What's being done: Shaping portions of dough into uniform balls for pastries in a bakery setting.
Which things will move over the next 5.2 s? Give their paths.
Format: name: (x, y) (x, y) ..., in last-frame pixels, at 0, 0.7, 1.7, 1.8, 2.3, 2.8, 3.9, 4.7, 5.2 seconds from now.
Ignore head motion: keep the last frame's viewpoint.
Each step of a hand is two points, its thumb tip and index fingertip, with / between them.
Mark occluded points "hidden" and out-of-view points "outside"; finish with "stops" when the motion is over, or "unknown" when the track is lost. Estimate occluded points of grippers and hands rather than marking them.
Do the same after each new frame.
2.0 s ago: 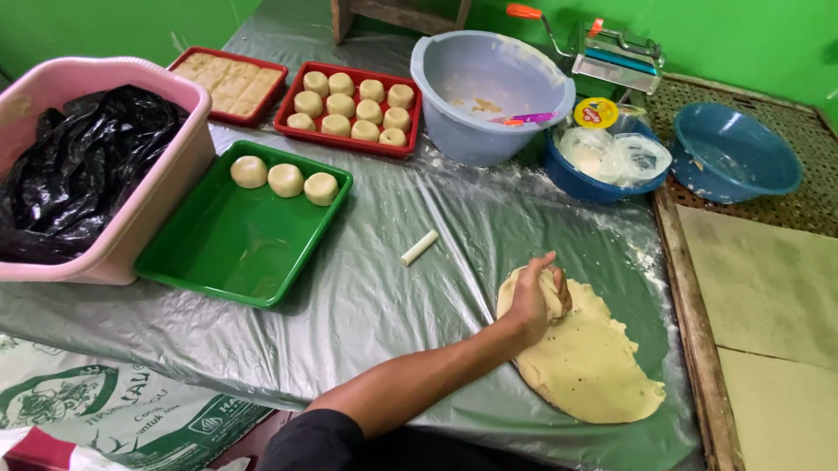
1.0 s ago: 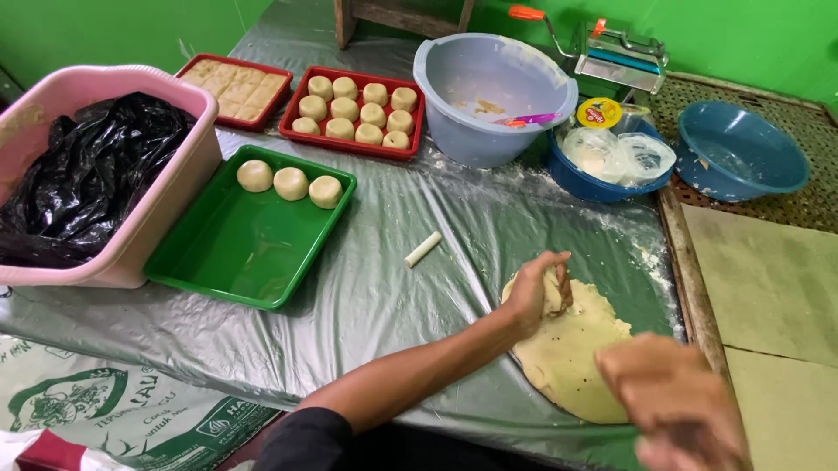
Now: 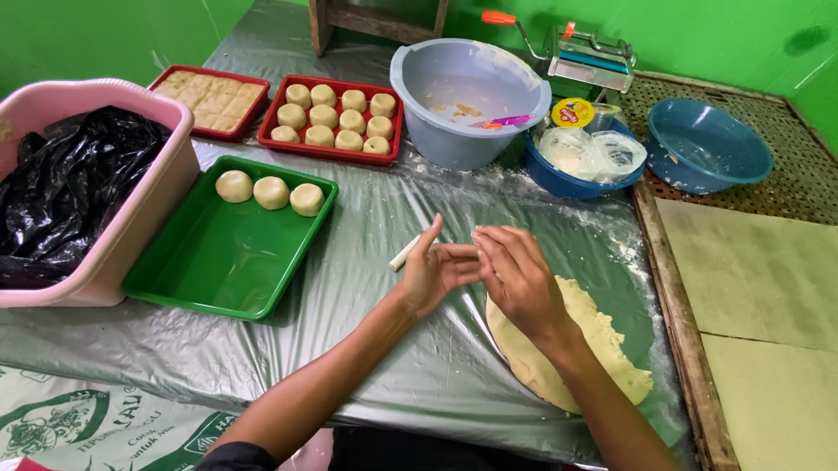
small portion of pale dough: (466, 262) (445, 262) hidden hidden (459, 286) (458, 277) (488, 272) (496, 267) (491, 280)
left hand: (435, 218)/(489, 251) (430, 217)/(484, 232) (436, 221)/(494, 249) (435, 216)/(504, 257) (451, 231)/(502, 243) (463, 234)/(470, 271) (491, 268)/(491, 263) (503, 278)/(500, 273) (499, 288)/(493, 285)
right hand: (479, 252)/(471, 236) (440, 274)/(434, 250) (446, 270)/(460, 231) (463, 258)/(469, 243) (460, 277)/(456, 282) (455, 276)/(483, 217) (472, 277)/(473, 245) (483, 274)/(492, 253) (460, 289)/(474, 266)

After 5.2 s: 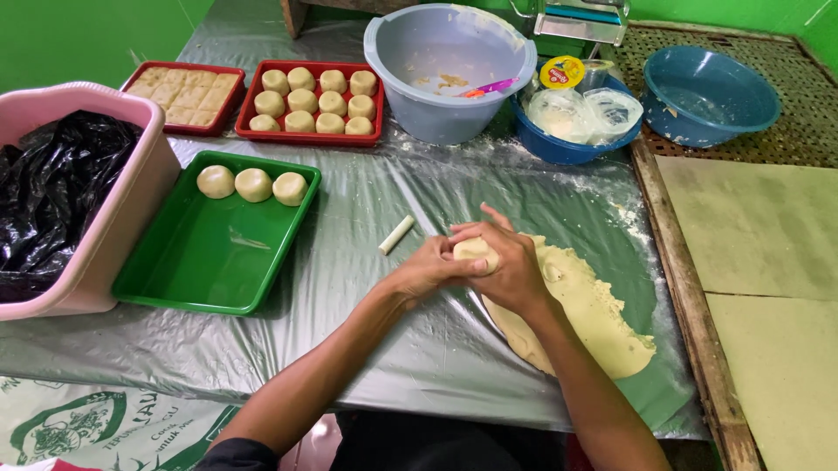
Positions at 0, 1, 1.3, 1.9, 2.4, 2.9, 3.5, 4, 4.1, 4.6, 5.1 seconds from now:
small portion of pale dough: (475, 254) (471, 245) (467, 263) (467, 257) (468, 251) (474, 252) (461, 262) (458, 248) (460, 257) (459, 256) (468, 242)
left hand: (484, 262)/(478, 259) (484, 245)/(477, 249) (483, 271)/(479, 256) (480, 256)/(475, 255) (475, 244)/(474, 253) (485, 259)/(475, 264) (480, 260)/(475, 238) (475, 257)/(474, 241) (476, 264)/(475, 245) (481, 270)/(475, 244) (470, 239)/(476, 232)
right hand: (445, 267)/(455, 242) (452, 254)/(463, 231) (447, 273)/(439, 231) (443, 269)/(443, 213) (448, 261)/(456, 233) (447, 273)/(459, 239) (444, 270)/(437, 228) (440, 271)/(444, 209) (443, 269)/(439, 223) (445, 271)/(439, 225) (447, 259)/(458, 216)

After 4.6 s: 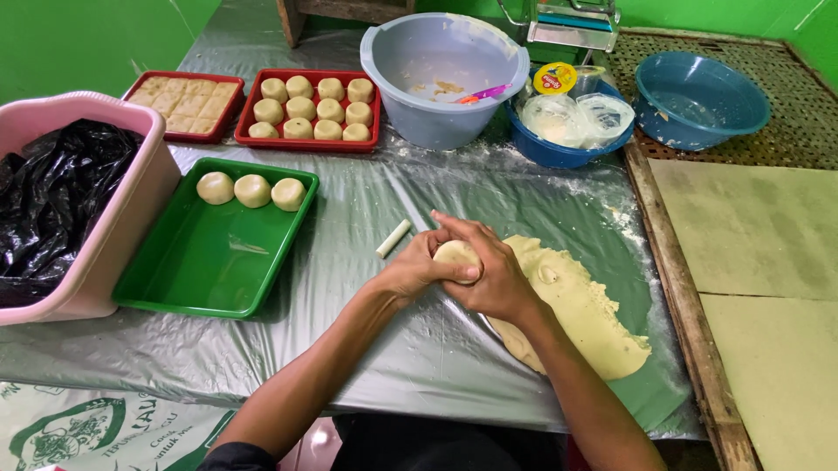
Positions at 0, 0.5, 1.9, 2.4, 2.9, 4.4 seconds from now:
left hand: (478, 275)/(472, 249) (468, 244)/(474, 237) (478, 257)/(478, 247) (476, 268)/(473, 227) (474, 248)/(476, 243) (480, 260)/(478, 255)
right hand: (443, 276)/(437, 230) (445, 263)/(455, 221) (444, 270)/(448, 218) (448, 271)/(452, 215) (443, 272)/(448, 230) (446, 277)/(441, 222)

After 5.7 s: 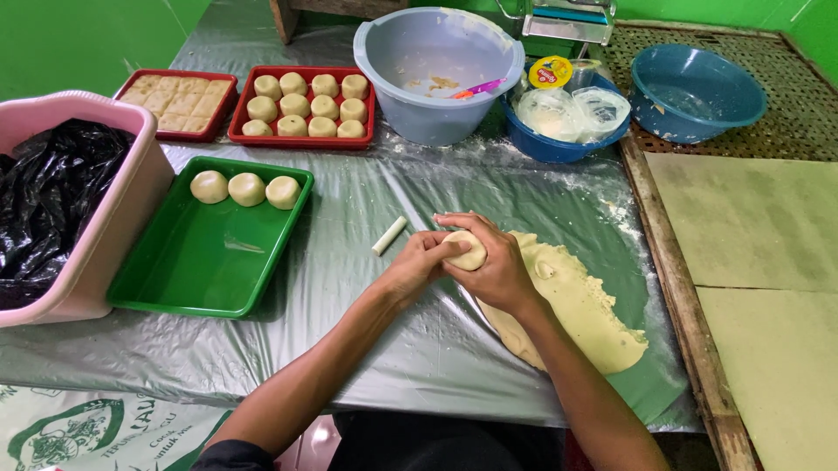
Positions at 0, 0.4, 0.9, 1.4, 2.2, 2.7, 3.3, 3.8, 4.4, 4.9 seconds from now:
left hand: (467, 244)/(473, 249) (465, 254)/(471, 253) (465, 251)/(470, 252) (437, 211)/(478, 234) (473, 248)/(473, 238) (470, 248)/(468, 238) (471, 245)/(475, 241) (473, 255)/(474, 245) stops
right hand: (441, 264)/(439, 225) (441, 266)/(441, 224) (445, 266)/(442, 224) (442, 259)/(456, 240) (447, 263)/(440, 223) (442, 266)/(444, 212) (445, 259)/(452, 234) (439, 270)/(441, 242) (438, 269)/(438, 225) (436, 270)/(436, 224)

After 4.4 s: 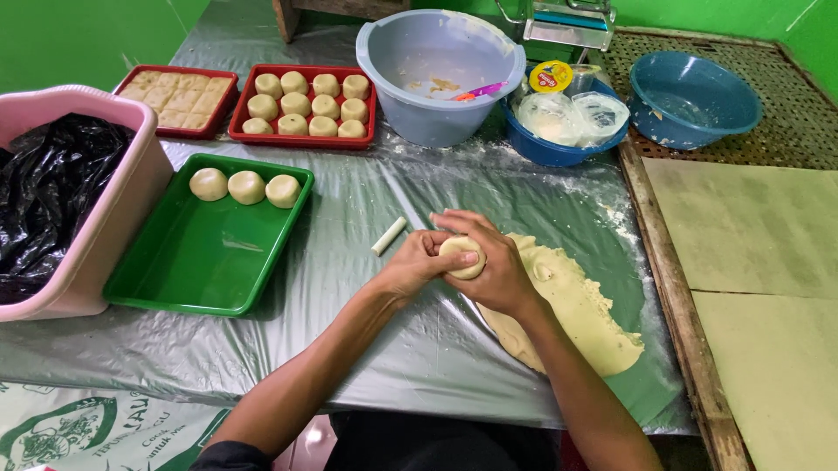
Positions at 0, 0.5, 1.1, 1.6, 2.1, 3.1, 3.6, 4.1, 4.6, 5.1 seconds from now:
small portion of pale dough: (461, 256) (461, 261) (465, 257) (459, 261) (465, 254) (463, 256) (465, 256) (439, 234) (414, 261) (455, 238)
left hand: (475, 257)/(472, 250) (476, 256)/(474, 249) (471, 261)/(472, 233) (476, 268)/(474, 236) (467, 250)/(462, 222) (469, 250)/(464, 221) (474, 259)/(470, 224) (432, 202)/(448, 218) (417, 213)/(417, 256) (436, 216)/(454, 223)
right hand: (438, 269)/(439, 225) (437, 270)/(437, 224) (444, 267)/(441, 235) (442, 271)/(438, 225) (443, 262)/(447, 215) (438, 265)/(446, 241) (443, 266)/(451, 244) (451, 240)/(456, 207) (456, 238)/(439, 226) (445, 241)/(456, 208)

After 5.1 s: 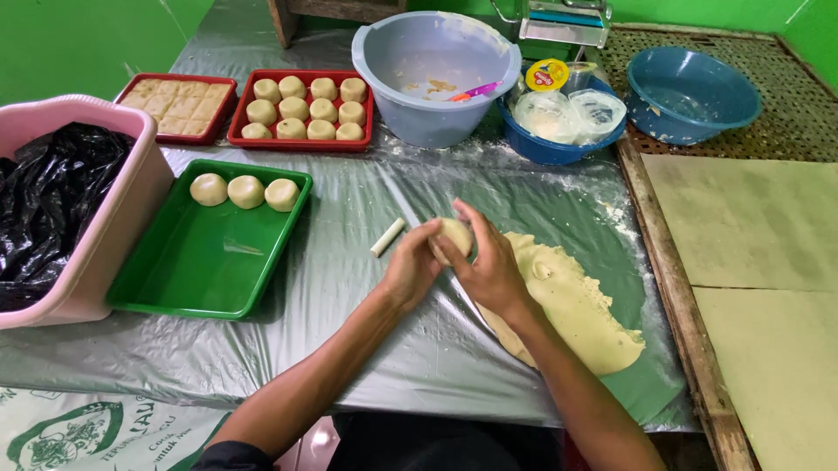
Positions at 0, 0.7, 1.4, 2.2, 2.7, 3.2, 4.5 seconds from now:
small portion of pale dough: (450, 239) (439, 250) (429, 253) (458, 286) (444, 272) hidden (432, 262)
left hand: (432, 218)/(450, 224) (441, 218)/(457, 225) (424, 214)/(441, 246) (426, 217)/(491, 233) (452, 231)/(457, 267) (405, 211)/(458, 231) (448, 225)/(440, 258)
right hand: (440, 242)/(451, 209) (422, 256)/(430, 240) (426, 268)/(431, 218) (457, 244)/(459, 281) (467, 233)/(468, 191) (410, 273)/(419, 225) (443, 248)/(451, 198)

